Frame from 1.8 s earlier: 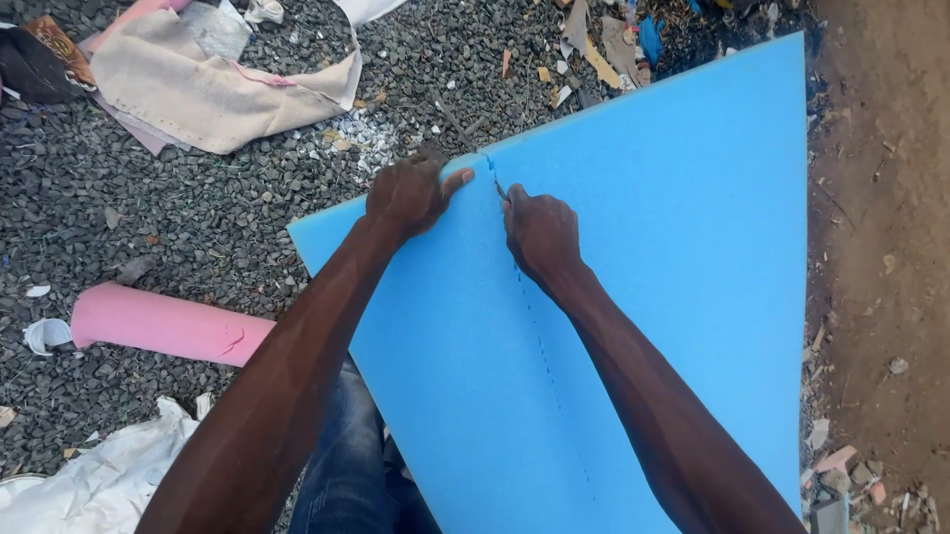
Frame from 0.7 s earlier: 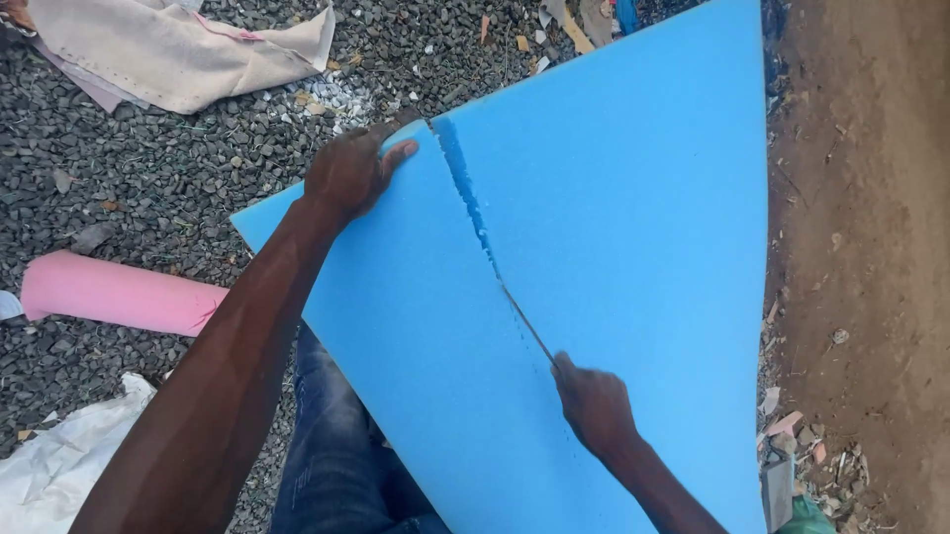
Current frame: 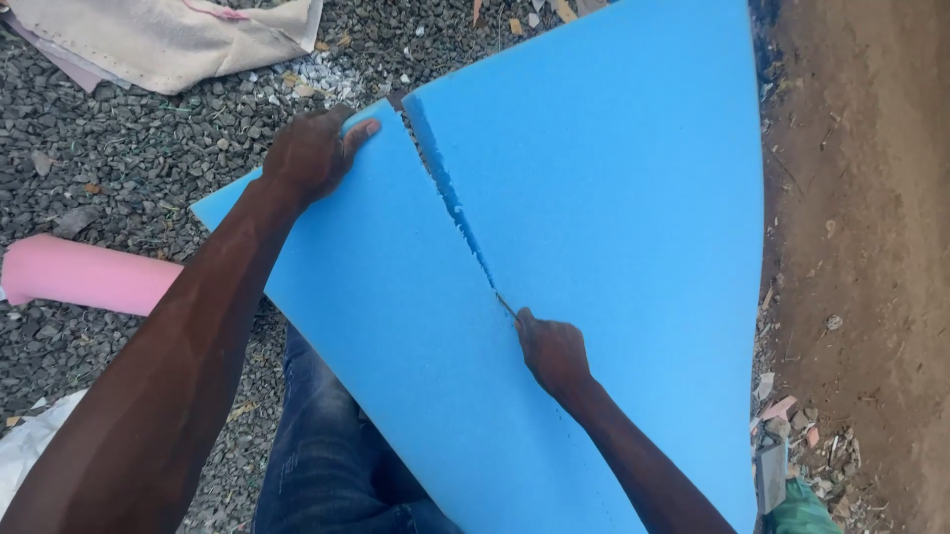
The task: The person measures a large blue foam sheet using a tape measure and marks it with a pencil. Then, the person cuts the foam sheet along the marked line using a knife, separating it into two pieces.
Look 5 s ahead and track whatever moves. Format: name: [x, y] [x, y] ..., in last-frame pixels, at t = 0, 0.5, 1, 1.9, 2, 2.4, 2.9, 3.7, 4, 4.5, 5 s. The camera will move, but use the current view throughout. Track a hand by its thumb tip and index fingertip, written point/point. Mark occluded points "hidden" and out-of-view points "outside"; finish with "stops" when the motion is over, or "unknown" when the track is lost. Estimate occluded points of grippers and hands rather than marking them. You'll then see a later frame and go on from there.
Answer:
long thin knife: [508, 307] [523, 351] [551, 401] [589, 451] [590, 443] [600, 451] [508, 465] [500, 463] [508, 482] [537, 504] outside
large blue foam sheet: [564, 260] [565, 281] [558, 287] [553, 306] [553, 306] [591, 352] [540, 337] [547, 345] [552, 348] [564, 366] [553, 379]
left hand: [366, 120]/[346, 118] [347, 128]/[324, 116] [326, 131]/[305, 119] [355, 307]/[283, 284] [409, 423]/[353, 404] [506, 518]/[448, 483] outside/[359, 517] [368, 527]/[340, 500] outside/[339, 510] outside/[331, 505] outside/[318, 510]
right hand: [521, 333]/[525, 334] [538, 380]/[545, 376] [580, 438]/[582, 431] [617, 492]/[620, 491] [620, 487]/[622, 485] [629, 489]/[628, 487] [536, 489]/[538, 481] [520, 490]/[522, 480] [526, 499]/[529, 493] [545, 527]/[553, 524] outside

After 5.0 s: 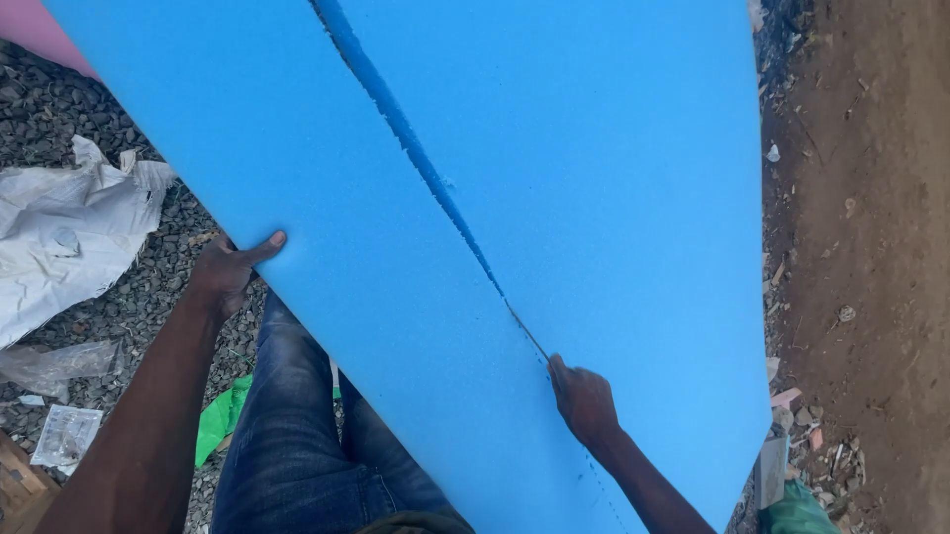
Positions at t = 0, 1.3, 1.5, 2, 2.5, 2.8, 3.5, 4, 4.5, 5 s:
long thin knife: [531, 337] [561, 364] [563, 364] [576, 395] [576, 399] [586, 418] [601, 443] [596, 469] [554, 452] [559, 480]
large blue foam sheet: [549, 215] [586, 254] [594, 272] [608, 283] [607, 284] [615, 308] [617, 349] [621, 358] [620, 389] [621, 383]
left hand: [286, 235]/[264, 213] [430, 392]/[380, 362] [448, 413]/[382, 395] [469, 416]/[419, 406] [470, 435]/[429, 421] [471, 437]/[433, 424] [532, 525]/[464, 493] outside/[484, 531] outside/[459, 517] outside/[450, 514]
right hand: [553, 371]/[560, 369] [582, 397]/[586, 392] [581, 395]/[589, 395] [592, 417]/[598, 414] [591, 428]/[595, 423] [600, 444]/[604, 438] [617, 478]/[620, 470] [609, 501]/[613, 499] [558, 461]/[562, 456] [564, 494]/[567, 490]

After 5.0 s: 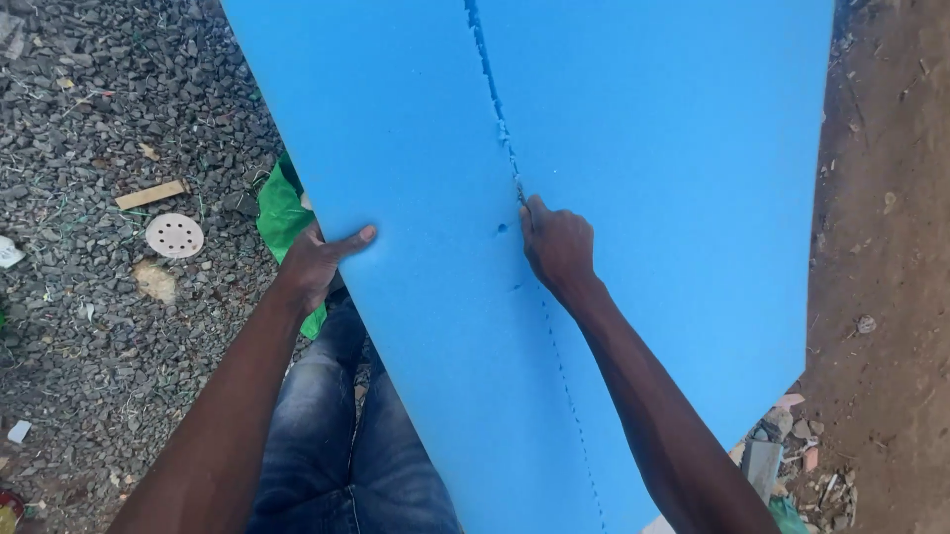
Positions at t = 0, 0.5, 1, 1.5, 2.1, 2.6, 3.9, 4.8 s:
long thin knife: [521, 196] [537, 248] [537, 277] [551, 340] [577, 404] [567, 397] [571, 376] [595, 434]
large blue foam sheet: [616, 193] [614, 204] [606, 220] [617, 239] [613, 247] [662, 291] [658, 359] [684, 377]
left hand: [378, 225]/[358, 206] [378, 229]/[356, 210] [371, 225]/[349, 207] [371, 231]/[347, 213] [367, 236]/[350, 222] [473, 438]/[412, 405] [484, 457]/[449, 420] [495, 464]/[460, 423]
right hand: [525, 215]/[530, 220] [535, 263]/[541, 261] [549, 311]/[556, 313] [566, 371]/[571, 372] [591, 439]/[595, 435] [585, 443]/[588, 443] [574, 391]/[578, 384] [604, 447]/[605, 443]

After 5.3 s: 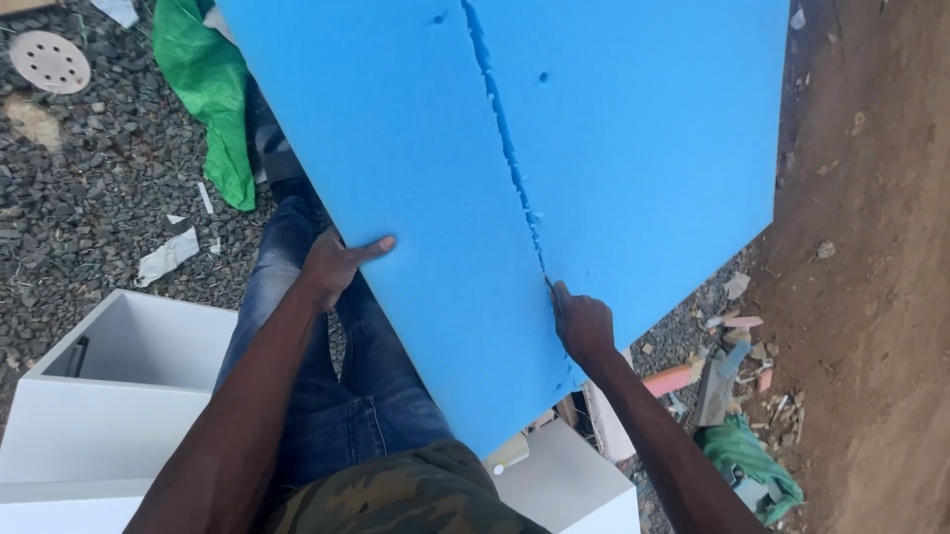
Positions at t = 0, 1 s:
long thin knife: [549, 285] [557, 364]
right hand: [554, 308]/[559, 299] [574, 392]/[573, 381]

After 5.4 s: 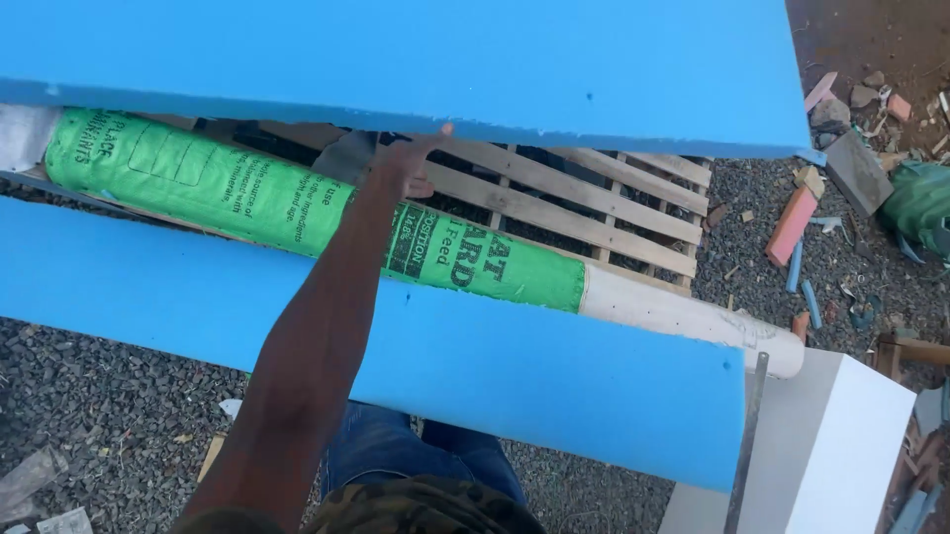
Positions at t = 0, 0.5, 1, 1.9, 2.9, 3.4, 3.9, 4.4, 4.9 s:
long thin knife: hidden hidden hidden [284, 251] hidden hidden [604, 209] outside outside
large blue foam sheet: [430, 62] [296, 60] stops
long blue foam strip: hidden [361, 347] [270, 347] [312, 310] [345, 266] [352, 248] [328, 228] [177, 216] [166, 194]
left hand: [440, 139]/[414, 157] [295, 383]/[306, 414] [295, 370]/[293, 377] [522, 352]/[462, 370] [231, 214]/[128, 289] [309, 210]/[178, 229] [330, 199]/[214, 230] [306, 196]/[187, 228] outside

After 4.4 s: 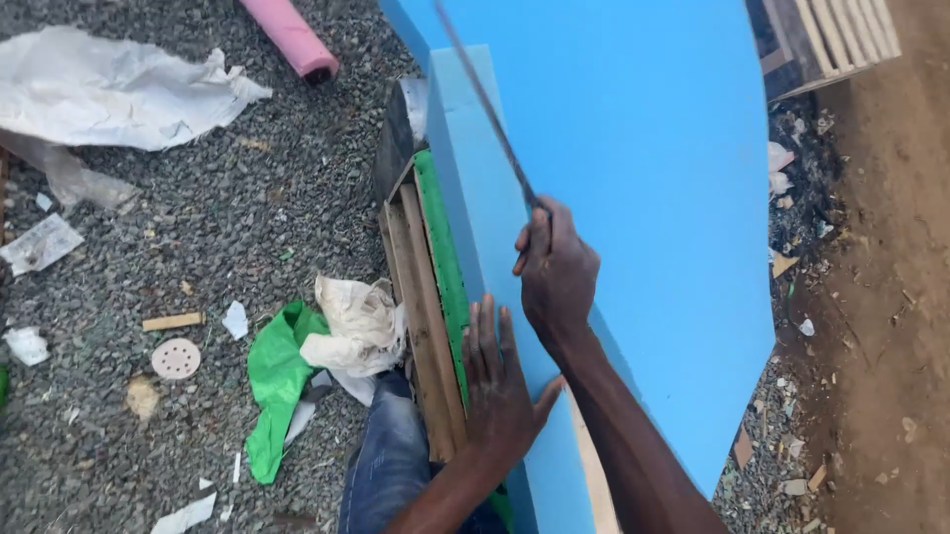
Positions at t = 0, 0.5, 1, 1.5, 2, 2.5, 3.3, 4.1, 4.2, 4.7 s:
long thin knife: [487, 107] [462, 73] [474, 61] [476, 76] [499, 138] [510, 167] [537, 296] [568, 469] [570, 457] [543, 463]
long blue foam strip: [505, 289] [502, 261] [514, 258] [518, 264] [517, 270] [530, 297] [535, 333] [548, 422] [558, 434] [545, 506]
left hand: [571, 369]/[507, 307] [424, 64]/[423, 54] [457, 40]/[456, 43] [458, 44]/[456, 48] [460, 78]/[447, 97] [492, 145]/[490, 171] [525, 262]/[506, 286] [506, 278]/[501, 299] [519, 309]/[504, 327] [526, 434]/[524, 441]
right hand: [542, 215]/[533, 199] [490, 159]/[500, 171] [488, 115]/[502, 128] [495, 135]/[506, 144] [509, 203]/[533, 213] [518, 205]/[525, 207] [537, 319]/[551, 330] [574, 499]/[584, 510] [576, 496]/[583, 502] [555, 518]/[559, 505]

